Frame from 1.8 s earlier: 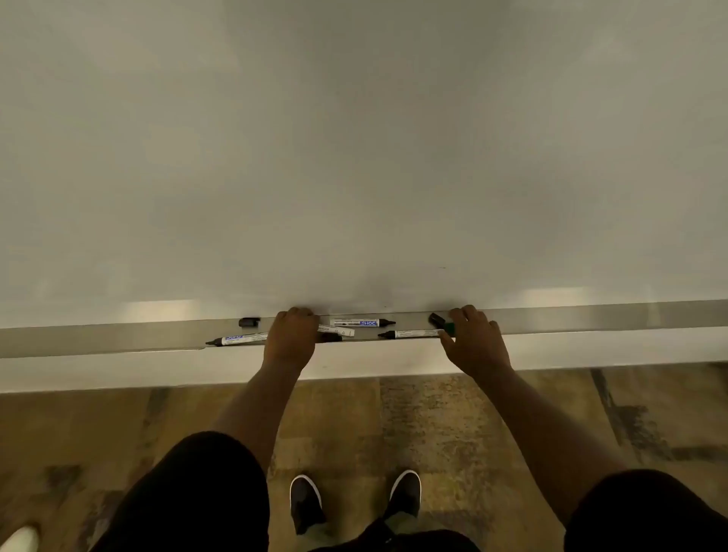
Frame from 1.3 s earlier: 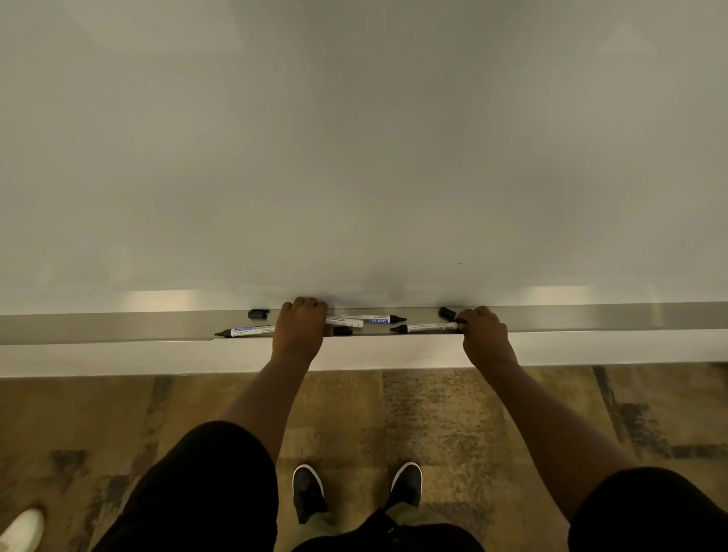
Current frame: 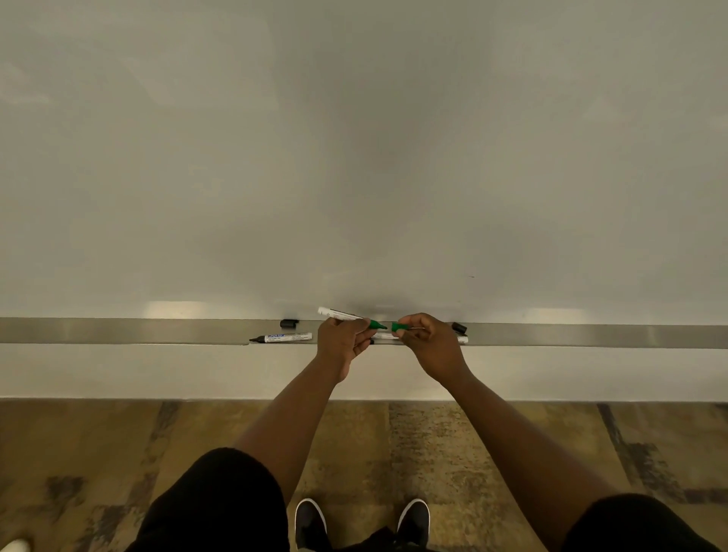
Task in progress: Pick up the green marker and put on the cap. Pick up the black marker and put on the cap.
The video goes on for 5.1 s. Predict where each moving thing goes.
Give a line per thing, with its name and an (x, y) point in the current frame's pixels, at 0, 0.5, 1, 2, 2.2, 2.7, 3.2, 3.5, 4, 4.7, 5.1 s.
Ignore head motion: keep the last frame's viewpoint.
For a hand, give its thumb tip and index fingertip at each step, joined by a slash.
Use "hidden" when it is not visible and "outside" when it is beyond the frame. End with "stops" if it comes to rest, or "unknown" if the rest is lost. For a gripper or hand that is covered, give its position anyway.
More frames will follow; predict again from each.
green whiteboard marker: (350, 318) (359, 322) (380, 326) (380, 322) (375, 322) (370, 328) stops
black whiteboard marker: (282, 338) (282, 338) (282, 338) (282, 338) (282, 338) (282, 338) (292, 334) (292, 322) (298, 314) (338, 331) (362, 333)
black marker cap: (366, 340) (366, 340) (366, 340) (366, 340) (366, 340) (366, 340) (358, 339) (355, 340) (366, 322) (369, 329) (380, 318)
left hand: (368, 322)/(361, 318) (375, 325)/(342, 306) (365, 330)/(369, 335) (360, 328)/(363, 323) (330, 335)/(336, 321) (281, 338)/(292, 334) (278, 333)/(291, 326) (282, 327)/(292, 323) (308, 312)/(299, 307) (336, 323)/(322, 319) (357, 335)/(359, 334)
right hand: (399, 332)/(400, 325) (393, 335)/(393, 326) (408, 312)/(402, 313) (405, 319)/(402, 313) (404, 320)/(399, 314) (398, 330)/(388, 323) (364, 339)/(354, 332) (363, 339)/(354, 336) (368, 322)/(364, 318) (374, 333)/(372, 326) (388, 313)/(387, 307)

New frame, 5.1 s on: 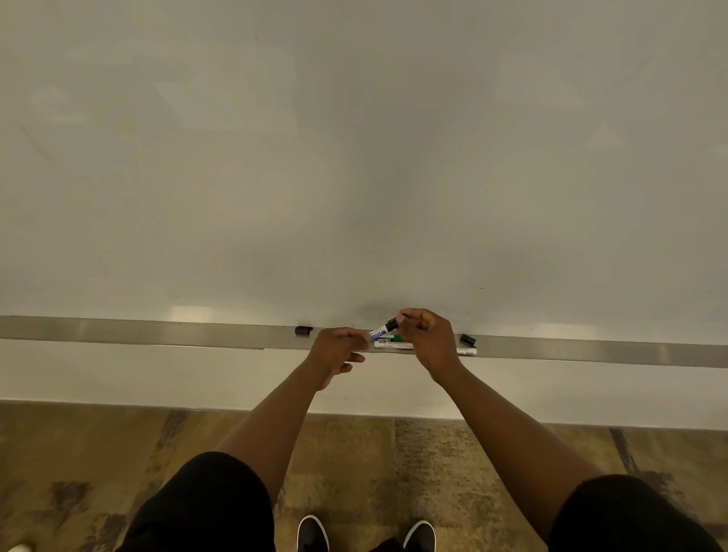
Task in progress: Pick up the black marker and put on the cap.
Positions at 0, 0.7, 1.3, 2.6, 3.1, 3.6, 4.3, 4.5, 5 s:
black whiteboard marker: (379, 332) (369, 339) (346, 327) (314, 309) (322, 329) stops
black whiteboard marker: (395, 328) (395, 328) (395, 328) (395, 328) (379, 327) (402, 307) (406, 320) (402, 331) (389, 331)
black marker cap: (392, 324) (386, 327) (379, 327) (360, 343) stops
black marker cap: (304, 331) (304, 331) (304, 331) hidden (343, 334) (360, 340) (373, 340) (364, 334) (372, 329)
left hand: (370, 341)/(372, 340) (373, 335)/(367, 361) (362, 333)/(352, 348) (293, 349)/(300, 342) (334, 339)/(341, 330) (359, 346)/(362, 340) (375, 348)/(376, 338) (364, 339)/(371, 331) (362, 329)/(371, 331)
right hand: (401, 319)/(400, 314) (392, 316)/(384, 324) (379, 327)/(380, 324) (387, 343)/(378, 337) (406, 339)/(395, 334) (399, 326)/(401, 318) (396, 331)/(409, 323) (395, 335)/(404, 335) (393, 333)/(402, 353)

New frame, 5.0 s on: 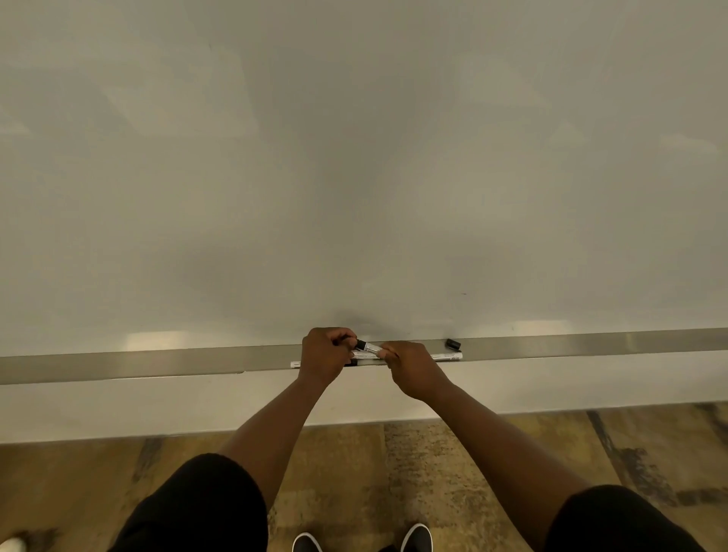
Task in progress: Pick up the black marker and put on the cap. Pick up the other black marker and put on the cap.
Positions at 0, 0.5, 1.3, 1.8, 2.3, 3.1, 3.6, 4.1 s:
black whiteboard marker: (375, 349) (373, 344) (359, 345) (358, 347) (342, 349) stops
black whiteboard marker: (445, 356) (445, 356) (423, 362) (423, 362) (399, 338) (396, 345) (384, 351) (383, 352)
black marker cap: (356, 344) (355, 340) (336, 342) (336, 346) stops
black marker cap: (453, 345) (453, 345) (453, 345) (453, 345) (453, 345) (446, 346) (441, 346) (418, 336)
left hand: (346, 344)/(356, 346) (344, 345)/(355, 340) (333, 345)/(341, 341) (332, 349)/(340, 349) (406, 355)/(399, 346) (396, 352)/(393, 352) (385, 358)/(379, 359) (379, 361)/(373, 364)
right hand: (379, 346)/(389, 367) (384, 344)/(390, 359) (426, 354)/(419, 350) (431, 359)/(420, 351) (405, 333)/(406, 329) (454, 348)/(440, 341) (449, 345)/(441, 348) (422, 332)/(421, 329)

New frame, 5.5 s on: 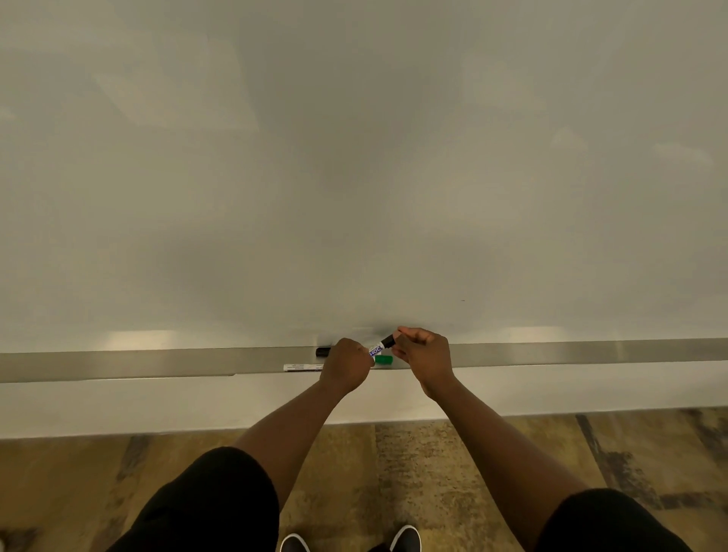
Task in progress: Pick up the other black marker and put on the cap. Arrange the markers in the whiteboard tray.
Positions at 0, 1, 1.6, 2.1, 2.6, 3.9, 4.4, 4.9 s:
green whiteboard marker: (377, 361) (377, 361) (377, 361) (377, 361) (387, 353) (380, 353) (379, 345) (360, 337)
green marker cap: (384, 360) (384, 360) (384, 360) (386, 361) (389, 363) (391, 364) (389, 355) (357, 330)
black whiteboard marker: (332, 351) (332, 351) (332, 351) (332, 351) (377, 349) (419, 346) stops
black whiteboard marker: (377, 349) (439, 332) (442, 348) (443, 348) (432, 352) stops
black marker cap: (324, 352) (324, 352) (324, 352) (324, 352) hidden (397, 349) stops
black marker cap: (389, 340) (415, 335) (414, 360) (414, 361) hidden (411, 361) stops
left hand: (365, 354)/(363, 356) (369, 359)/(376, 348) (367, 359)/(376, 350) (382, 358)/(386, 353) (354, 365)/(359, 350) (354, 356)/(363, 353) (352, 358)/(363, 346) (345, 350)/(350, 349)
right hand: (398, 337)/(396, 332) (415, 345)/(410, 331) (423, 362)/(413, 353) (426, 361)/(414, 351) (407, 361)/(394, 348) (456, 362)/(446, 360) (425, 356)/(416, 345) (362, 341)/(363, 340)

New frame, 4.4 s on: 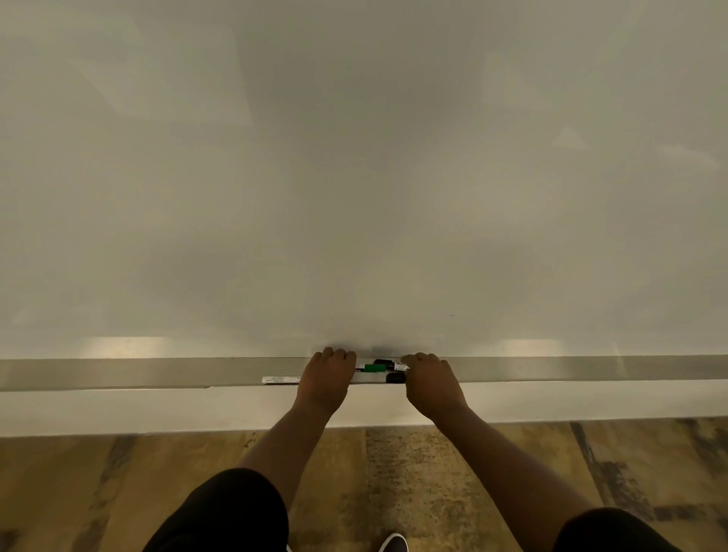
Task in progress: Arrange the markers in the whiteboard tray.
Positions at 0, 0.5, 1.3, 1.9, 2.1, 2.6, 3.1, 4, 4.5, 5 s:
green whiteboard marker: (357, 368) (323, 369) (308, 356) (300, 366) (309, 367) (310, 360) (316, 367) (353, 363) (362, 370) (363, 374)
green marker cap: (374, 368) (340, 342) (340, 341) (314, 362) (321, 365) (315, 367) (310, 370) (315, 368) stops
black whiteboard marker: (284, 380) (284, 380) (313, 371) (314, 368) (308, 368) (323, 379) (332, 380) (336, 373) (342, 379) (343, 378)
black whiteboard marker: (399, 365) (399, 365) (399, 365) (399, 365) (399, 365) (399, 365) (399, 365) (414, 369) stops
black whiteboard marker: (405, 378) (405, 378) (405, 378) (405, 378) (405, 378) (405, 378) (405, 378) (420, 378) (414, 379) (413, 380)
black marker cap: hidden hidden (323, 370) (286, 364) (282, 362) (295, 377) hidden hidden hidden hidden
left hand: (334, 372)/(346, 359) (326, 365)/(331, 364) (296, 372)/(303, 364) (306, 369)/(301, 363) (300, 368)/(296, 366) (297, 380)/(300, 374) (304, 375)/(304, 364) (320, 377)/(312, 366) (319, 376)/(319, 369) (323, 378)/(321, 369)
right hand: (411, 372)/(402, 360) (343, 357)/(345, 355) (345, 353)/(348, 347) (339, 370)/(331, 356) (347, 371)/(337, 358) (341, 370)/(331, 356) (366, 374)/(351, 360) (428, 377)/(430, 363) (426, 376)/(424, 364) (423, 378)/(423, 367)

